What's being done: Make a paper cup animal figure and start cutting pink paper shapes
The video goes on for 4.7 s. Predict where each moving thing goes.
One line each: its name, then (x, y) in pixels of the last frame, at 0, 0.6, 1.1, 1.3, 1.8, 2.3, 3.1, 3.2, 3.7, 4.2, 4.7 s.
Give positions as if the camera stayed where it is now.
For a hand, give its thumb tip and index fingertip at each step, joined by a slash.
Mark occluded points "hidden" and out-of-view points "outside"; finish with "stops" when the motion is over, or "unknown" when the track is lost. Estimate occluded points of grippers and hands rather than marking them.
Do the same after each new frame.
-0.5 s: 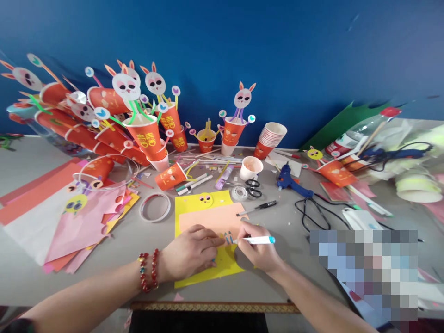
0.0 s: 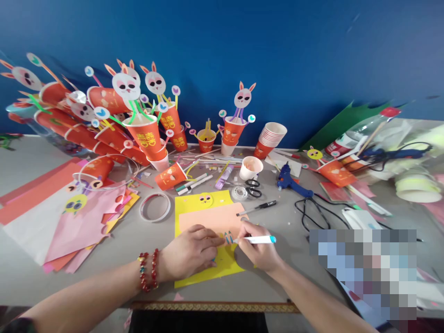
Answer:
white marker with blue ends: (259, 240) (259, 239) (257, 239) (258, 239) (258, 237) (264, 235) (238, 268) (237, 269) (205, 274) (216, 205) (215, 118)
left hand: (217, 265)/(217, 256) (217, 264)/(216, 257) (217, 264)/(215, 257) (217, 264)/(216, 257) (216, 265)/(215, 258) (217, 263)/(219, 254) (216, 270)/(214, 262) (214, 267)/(210, 261) (191, 268)/(202, 264) (201, 206)/(200, 207) (210, 128)/(210, 126)
right hand: (240, 236)/(245, 245) (241, 236)/(245, 244) (240, 234)/(243, 242) (240, 234)/(243, 242) (241, 233)/(244, 241) (243, 229)/(246, 234) (216, 266)/(217, 264) (218, 274)/(216, 259) (214, 250)/(229, 268) (234, 214)/(232, 204) (233, 212)/(231, 208)

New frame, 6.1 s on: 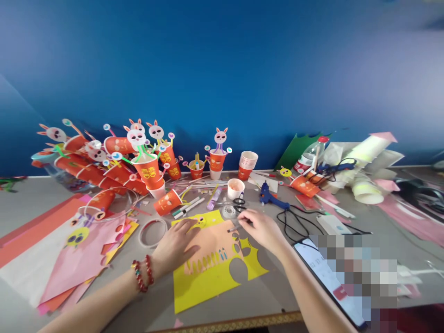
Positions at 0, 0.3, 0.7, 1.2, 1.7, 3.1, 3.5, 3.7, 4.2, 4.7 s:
peach-pink paper sheet with cutouts: (210, 244) (210, 244) (210, 244) (205, 243) (197, 232) (187, 220) (187, 227) (188, 225) (188, 239) (185, 242)
black-handled scissors: (236, 203) (236, 203) (236, 203) (236, 203) (236, 203) (227, 217) (232, 220) (234, 221) (233, 227) (239, 232)
black pen: (243, 226) (238, 229) (241, 221) (255, 216) stops
left hand: (197, 242)/(200, 229) (191, 247)/(189, 224) (190, 242)/(188, 223) (189, 236)/(185, 235) (186, 240)/(188, 248) (174, 236)/(184, 252) (202, 268)/(208, 256) (202, 246)/(212, 255) (184, 232)/(199, 231) (191, 229)/(196, 231)
right hand: (244, 220)/(240, 221) (250, 226)/(241, 226) (251, 222)/(245, 221) (224, 230)/(215, 223) (228, 212)/(222, 210) (213, 227)/(220, 220) (217, 230)/(224, 223) (215, 232)/(223, 223) (215, 240)/(225, 229) (235, 242)/(238, 241)

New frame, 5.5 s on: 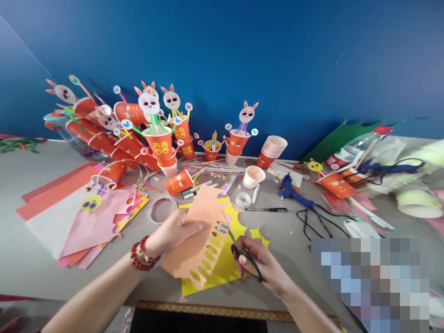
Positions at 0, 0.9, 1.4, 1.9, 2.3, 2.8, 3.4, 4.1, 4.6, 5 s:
peach-pink paper sheet with cutouts: (196, 237) (195, 241) (193, 244) (192, 248) (193, 249) (192, 252) (194, 252) (195, 251) stops
black-handled scissors: (236, 246) (237, 247) (239, 251) (241, 256) (241, 257) (242, 260) (243, 262) (245, 263) (247, 264) (249, 264)
left hand: (210, 224)/(213, 228) (211, 225)/(212, 227) (210, 228)/(214, 230) (211, 233)/(215, 233) (211, 235)/(216, 232) (212, 238)/(217, 232) (213, 242)/(216, 236) (214, 242)/(217, 235) (215, 245)/(216, 241) (214, 245)/(216, 242)
right hand: (239, 257)/(243, 258) (241, 257)/(244, 263) (242, 265)/(250, 266) (245, 271)/(254, 271) (246, 275)/(257, 274) (247, 279)/(262, 272) (249, 280)/(263, 273) (248, 276)/(265, 272) stops

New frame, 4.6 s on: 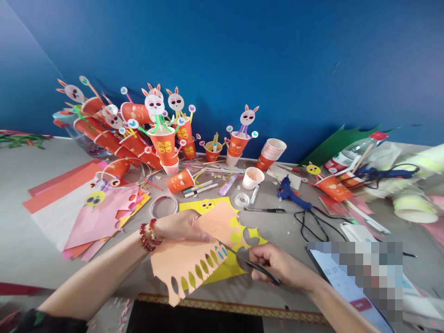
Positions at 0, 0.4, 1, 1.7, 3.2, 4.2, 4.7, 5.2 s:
peach-pink paper sheet with cutouts: (196, 246) (197, 245) (206, 222) (208, 207) (200, 204) stops
black-handled scissors: (244, 260) (246, 261) (247, 249) (245, 243) (231, 249) (224, 248) stops
left hand: (214, 241)/(215, 237) (213, 241)/(215, 239) (169, 196)/(192, 212) (173, 226)/(190, 226) (208, 224)/(209, 232) stops
right hand: (247, 275)/(263, 268) (246, 275)/(264, 268) (242, 262)/(259, 261) (239, 252)/(255, 254) (235, 266)/(237, 261) (226, 260)/(233, 259) (228, 260)/(231, 261) (229, 258)/(232, 261)

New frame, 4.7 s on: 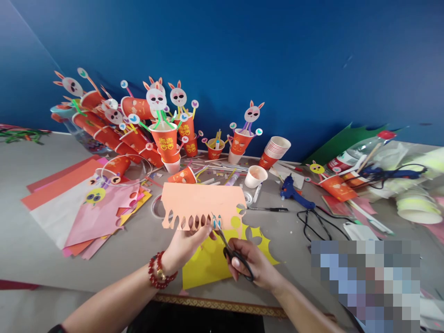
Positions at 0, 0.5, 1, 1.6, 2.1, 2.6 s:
left hand: (213, 222)/(212, 230) (213, 222)/(212, 230) (212, 222)/(211, 229) (213, 223)/(212, 232) (213, 224)/(214, 235) (212, 223)/(214, 239)

